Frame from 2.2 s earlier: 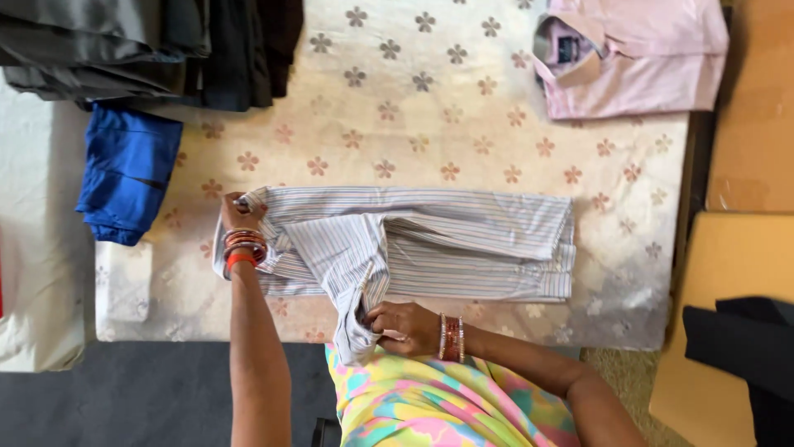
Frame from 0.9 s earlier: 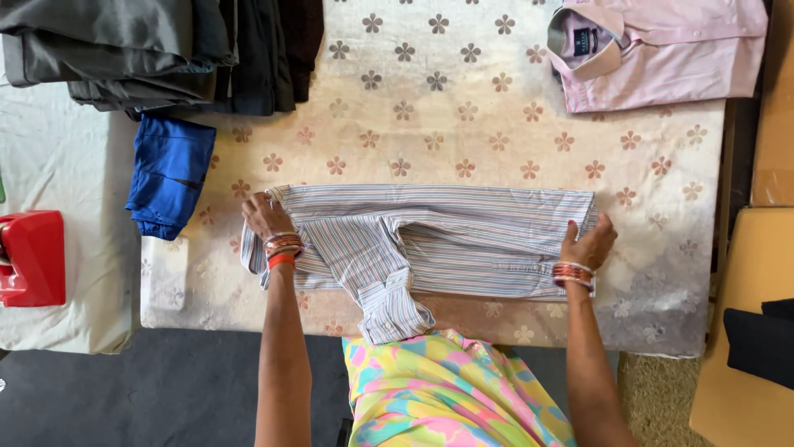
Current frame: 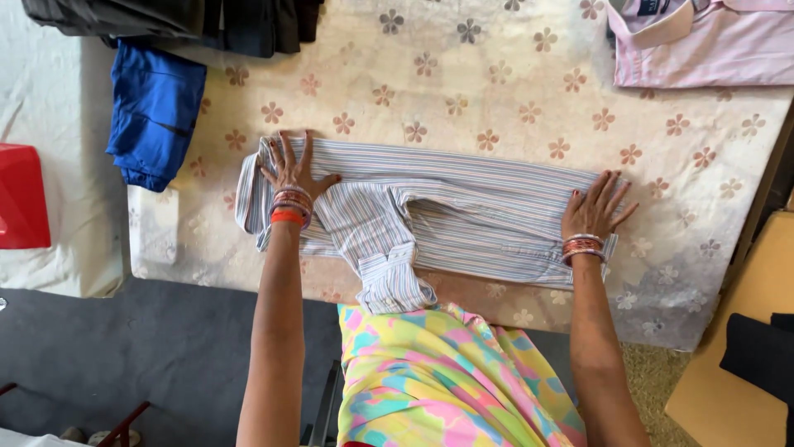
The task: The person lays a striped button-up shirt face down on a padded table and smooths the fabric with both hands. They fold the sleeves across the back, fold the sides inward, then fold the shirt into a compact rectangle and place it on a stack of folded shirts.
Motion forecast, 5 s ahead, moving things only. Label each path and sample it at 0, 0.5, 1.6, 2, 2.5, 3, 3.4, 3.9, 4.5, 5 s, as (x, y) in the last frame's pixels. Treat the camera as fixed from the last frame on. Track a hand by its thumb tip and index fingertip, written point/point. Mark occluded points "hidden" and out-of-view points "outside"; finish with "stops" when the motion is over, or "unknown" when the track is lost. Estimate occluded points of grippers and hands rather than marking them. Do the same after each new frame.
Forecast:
striped button-up shirt: (424, 219) (435, 215) (430, 205) (424, 205) (435, 203) (432, 209) (436, 204) (439, 208) (435, 200) (436, 209)
left hand: (344, 180)/(308, 131) (348, 185)/(314, 126) (347, 160)/(307, 125) (345, 158)/(303, 125) (340, 167)/(325, 140) (319, 176)/(324, 164) (313, 188)/(329, 166) (343, 210)/(340, 185) (340, 196)/(335, 186) (324, 196)/(321, 193)
right hand: (571, 191)/(604, 170) (393, 263)/(413, 236) (514, 183)/(533, 153) (587, 182)/(619, 157) (429, 282)/(420, 249) (481, 283)/(471, 280) (580, 274)/(575, 251) (596, 234)/(623, 225) (578, 198)/(581, 174) (588, 257)/(599, 242)

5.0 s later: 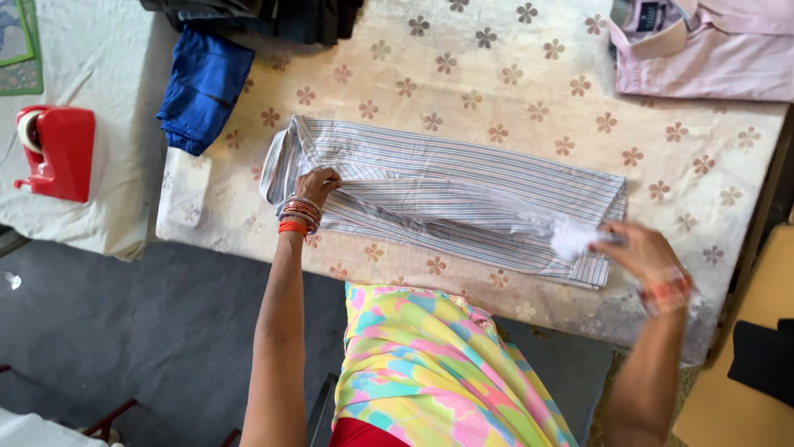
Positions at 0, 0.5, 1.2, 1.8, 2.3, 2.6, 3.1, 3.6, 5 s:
striped button-up shirt: (444, 199) (447, 208) (442, 208) (455, 212) (429, 193) (428, 189) (426, 186) (438, 190) (428, 195)
left hand: (339, 182)/(336, 180) (331, 178)/(332, 177) (335, 168)/(324, 170) (447, 192)/(439, 157) (326, 145)/(292, 126) (326, 141)/(290, 121) (328, 172)/(299, 146) (336, 174)/(305, 152) (430, 205)/(421, 176)
right hand: (589, 251)/(600, 239) (620, 247)/(625, 228) (613, 212)/(632, 197) (530, 205)/(560, 176) (550, 195)/(582, 168) (548, 191)/(581, 164) (565, 204)/(598, 183) (595, 221)/(638, 233) (587, 188)/(597, 189)

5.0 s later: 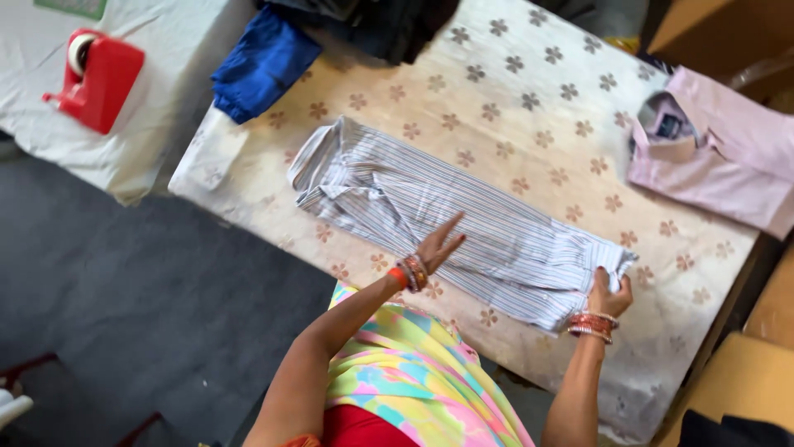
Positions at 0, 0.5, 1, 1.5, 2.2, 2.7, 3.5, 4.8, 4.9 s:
striped button-up shirt: (457, 227) (391, 199) (349, 201) (356, 196) (374, 201) (383, 193) (399, 198) (416, 185) (420, 187)
left hand: (463, 236)/(458, 208) (403, 226)/(436, 237) (331, 254)/(346, 270) (316, 253)/(329, 262) (385, 227)/(396, 199) (361, 198)/(367, 164) (405, 183)/(413, 154) (354, 171)/(342, 148) (358, 172)/(345, 150)
right hand: (600, 266)/(607, 270) (449, 187)/(460, 185) (328, 166)/(337, 171) (298, 161)/(320, 159) (418, 216)/(446, 197) (420, 214)/(446, 194) (449, 196)/(481, 184) (470, 215)/(488, 217) (474, 216)/(488, 222)

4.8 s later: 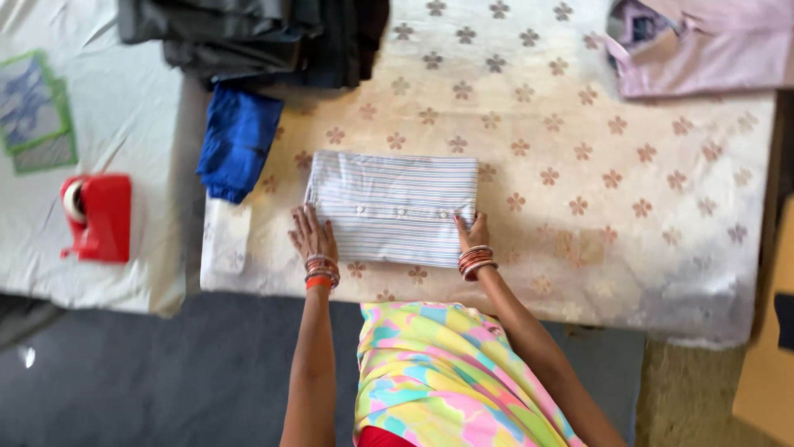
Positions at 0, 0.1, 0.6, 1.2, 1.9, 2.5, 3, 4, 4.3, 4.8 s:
striped button-up shirt: (392, 209) (397, 209) (457, 228) (467, 229) (462, 229) (468, 233) (469, 232) (433, 229) (436, 217) (447, 222)
left hand: (327, 220)/(306, 204) (331, 219)/(310, 203) (392, 236)/(374, 211) (417, 252)/(413, 220) (452, 207)/(444, 175) (419, 185)/(411, 163) (416, 247)/(440, 262) (405, 220)/(401, 200) (380, 210)/(365, 185) (380, 227)/(367, 208)
right hand: (456, 216)/(474, 210) (461, 215)/(477, 214) (513, 247)/(537, 233) (504, 297)/(521, 268) (498, 208)/(513, 182) (534, 213)/(556, 191) (530, 240)/(539, 232) (511, 235)/(507, 236) (513, 225)/(510, 224) (470, 259)/(473, 235)

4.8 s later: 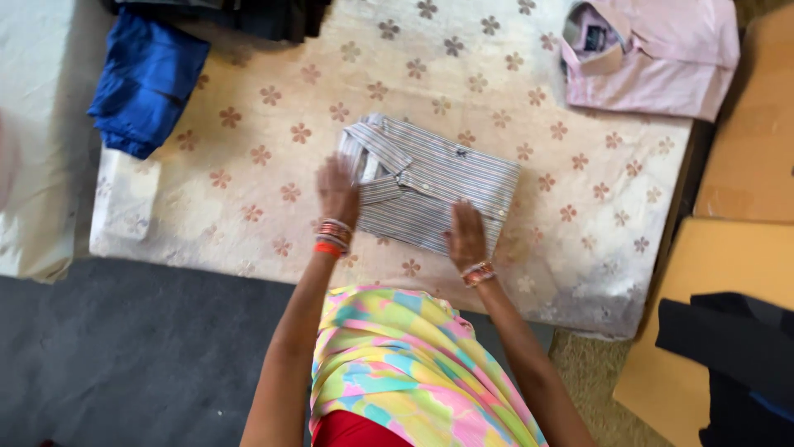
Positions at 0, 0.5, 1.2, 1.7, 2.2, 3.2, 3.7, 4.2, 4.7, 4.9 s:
striped button-up shirt: (431, 187) (432, 187) (419, 193) (417, 183) (438, 173) (423, 166) (416, 182) (411, 173) (424, 168) (423, 174)
left hand: (360, 185)/(348, 162) (422, 201)/(426, 172) (435, 158)/(428, 122) (425, 140)/(410, 99) (429, 214)/(436, 182) (424, 153)/(423, 118) (402, 155)/(407, 124) (405, 151)/(412, 124) (396, 235)/(405, 210) (403, 245)/(413, 227)
right hand: (449, 228)/(456, 204) (471, 256)/(487, 228) (457, 178)/(469, 151) (507, 156)/(530, 135) (445, 209)/(462, 180) (453, 158)/(472, 128) (484, 157)/(504, 133) (483, 150)/(506, 128) (481, 214)/(503, 201) (482, 207)/(504, 199)

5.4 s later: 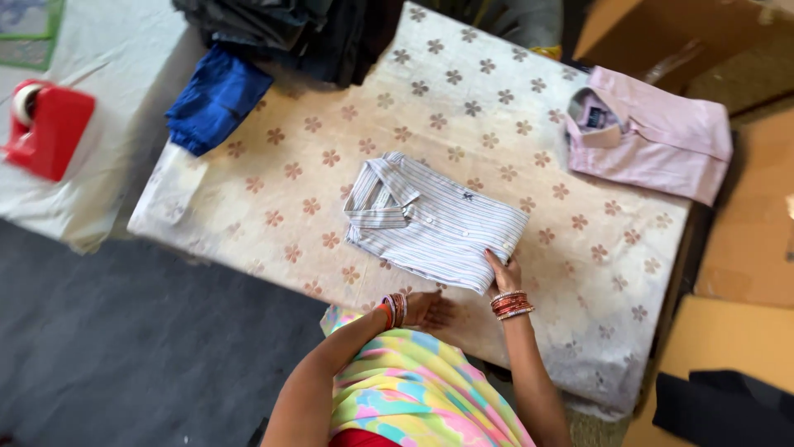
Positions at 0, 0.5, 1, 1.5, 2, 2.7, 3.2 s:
striped button-up shirt: (434, 223) (470, 258) (529, 224) (635, 130) (637, 115) (677, 108) (680, 116)
left hand: (444, 292)/(457, 306) (494, 247)/(517, 264) (532, 138)/(561, 151) (585, 56)/(604, 62) (618, 51)/(621, 64) (534, 134)/(539, 129) (557, 208)/(565, 185)
right hand: (487, 251)/(494, 244) (532, 301)/(541, 287) (623, 255)/(627, 243) (753, 156)/(759, 146) (736, 145)/(757, 132) outside outside

